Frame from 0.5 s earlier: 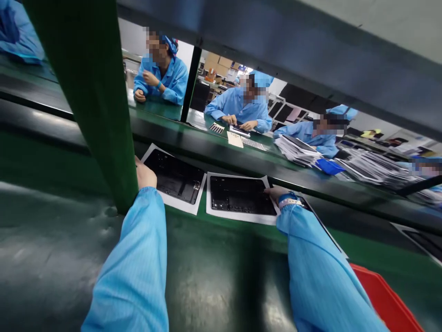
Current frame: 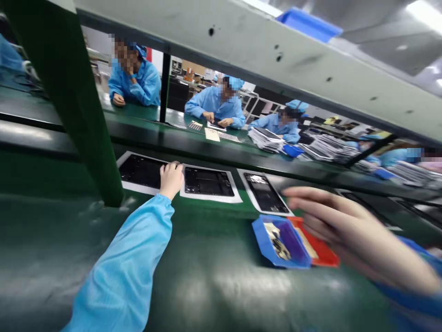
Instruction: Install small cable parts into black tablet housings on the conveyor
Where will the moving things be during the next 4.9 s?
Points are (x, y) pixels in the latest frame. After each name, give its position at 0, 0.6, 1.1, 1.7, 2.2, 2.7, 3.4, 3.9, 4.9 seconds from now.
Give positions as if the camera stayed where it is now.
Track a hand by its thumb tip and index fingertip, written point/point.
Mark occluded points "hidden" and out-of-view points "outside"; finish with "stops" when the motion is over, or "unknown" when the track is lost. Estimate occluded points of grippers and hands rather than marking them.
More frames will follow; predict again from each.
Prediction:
black tweezers: hidden outside (272, 232) (299, 248) (278, 291) (342, 264) (281, 294) (280, 298) (353, 316)
small flex cable: hidden hidden hidden hidden (258, 280) (253, 282) (261, 289) (262, 287) hidden
left hand: (179, 173)/(183, 166) (211, 241)/(216, 233) (208, 256)/(216, 246) (232, 269)/(237, 262) (257, 280)/(256, 281) (254, 282)/(254, 282) (255, 286)/(254, 285) (258, 286)/(256, 282) (315, 237)/(315, 241)
right hand: (269, 184)/(262, 181) (389, 319)/(374, 309) (268, 236)/(271, 232) (287, 243)/(280, 240) (265, 280)/(259, 275) (323, 253)/(315, 250) (264, 290)/(263, 291) (266, 288)/(263, 291) outside/(323, 314)

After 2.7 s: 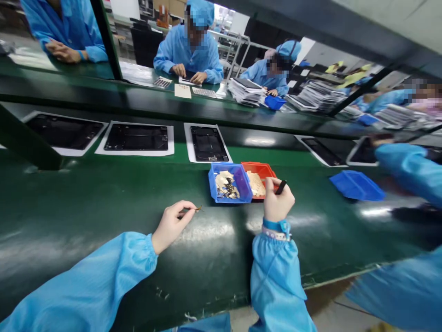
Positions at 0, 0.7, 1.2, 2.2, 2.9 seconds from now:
black tweezers: (280, 187) (214, 215) (213, 217) (260, 217) (213, 225)
small flex cable: (193, 210) (198, 214) (199, 212) hidden (200, 249)
left hand: (193, 210)/(196, 210) (193, 212)/(194, 212) (195, 212)/(196, 209) (262, 169)/(262, 173) (200, 241)/(195, 250)
right hand: (265, 181)/(262, 181) (200, 214)/(198, 215) (203, 212)/(199, 214) (268, 230)/(239, 221) (200, 244)/(197, 200)

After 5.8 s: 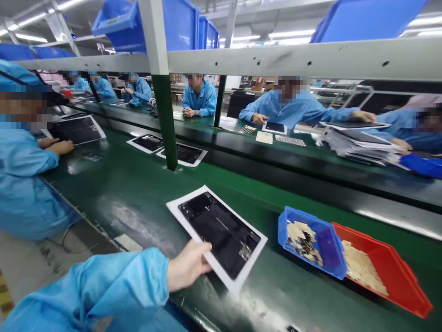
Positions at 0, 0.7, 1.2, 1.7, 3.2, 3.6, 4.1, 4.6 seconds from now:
black tweezers: (273, 254) (245, 232) (237, 226) (225, 228) (224, 228) (223, 229) (227, 229) (227, 230)
black tablet housing on white sheet: (219, 232) (213, 274) (215, 277) (215, 275) (216, 279) (216, 281) (217, 283) (218, 287)
left hand: (213, 246)/(214, 237) (207, 223)/(209, 223) (205, 222)/(204, 224) (192, 225)/(192, 229) (192, 225)/(193, 230) (193, 229)/(200, 229) (193, 230)/(202, 229) (192, 232)/(204, 231)

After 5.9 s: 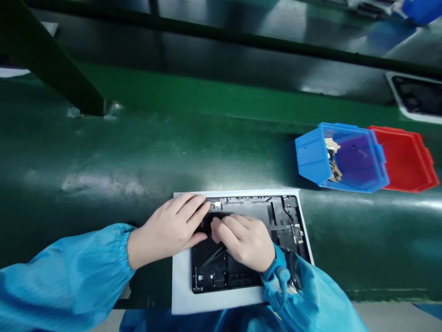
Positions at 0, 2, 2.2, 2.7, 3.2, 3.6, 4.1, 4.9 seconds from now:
black tweezers: (213, 255) (342, 255) (410, 216) (341, 150) (384, 161) (353, 216) (355, 221) outside
small flex cable: hidden hidden hidden hidden hidden (318, 207) (318, 206) (310, 210)
left hand: (202, 228)/(208, 204) (221, 117)/(223, 116) (244, 166)/(245, 163) (254, 177)/(261, 176) (266, 181)/(270, 179) (315, 209)/(307, 208) (316, 208)/(314, 209) (304, 209)/(303, 208)
right hand: (215, 220)/(216, 226) (334, 248)/(309, 239) (404, 200)/(371, 191) (331, 159)/(334, 154) (374, 162)/(359, 163) (331, 209)/(319, 210) (328, 208)/(318, 205) (434, 183)/(421, 177)

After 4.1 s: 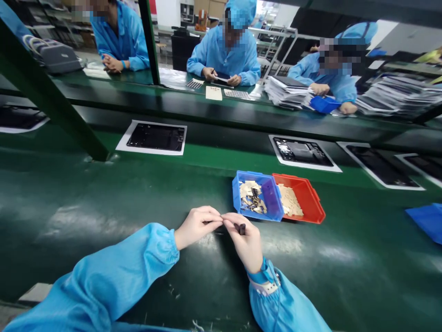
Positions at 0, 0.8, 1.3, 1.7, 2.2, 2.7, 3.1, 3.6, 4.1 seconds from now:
black tweezers: (240, 229) (315, 213) (238, 234) (237, 233) (232, 238) (262, 242) (274, 254) (244, 250) (221, 226)
small flex cable: (222, 219) (221, 225) (221, 225) (221, 227) (221, 226) (235, 233) (235, 251) (234, 281) (178, 226)
left hand: (221, 221)/(224, 224) (216, 223)/(218, 223) (218, 223)/(219, 223) (219, 226)/(220, 224) (217, 224)/(221, 224) (210, 203)/(211, 206) (296, 188)/(297, 195) (236, 257)/(234, 264) (175, 217)/(174, 228)
right hand: (225, 220)/(221, 219) (305, 210)/(302, 207) (224, 229)/(220, 226) (226, 226)/(223, 228) (224, 228)/(219, 228) (242, 233)/(237, 226) (292, 289)/(243, 263) (238, 276)/(223, 213) (228, 212)/(212, 221)

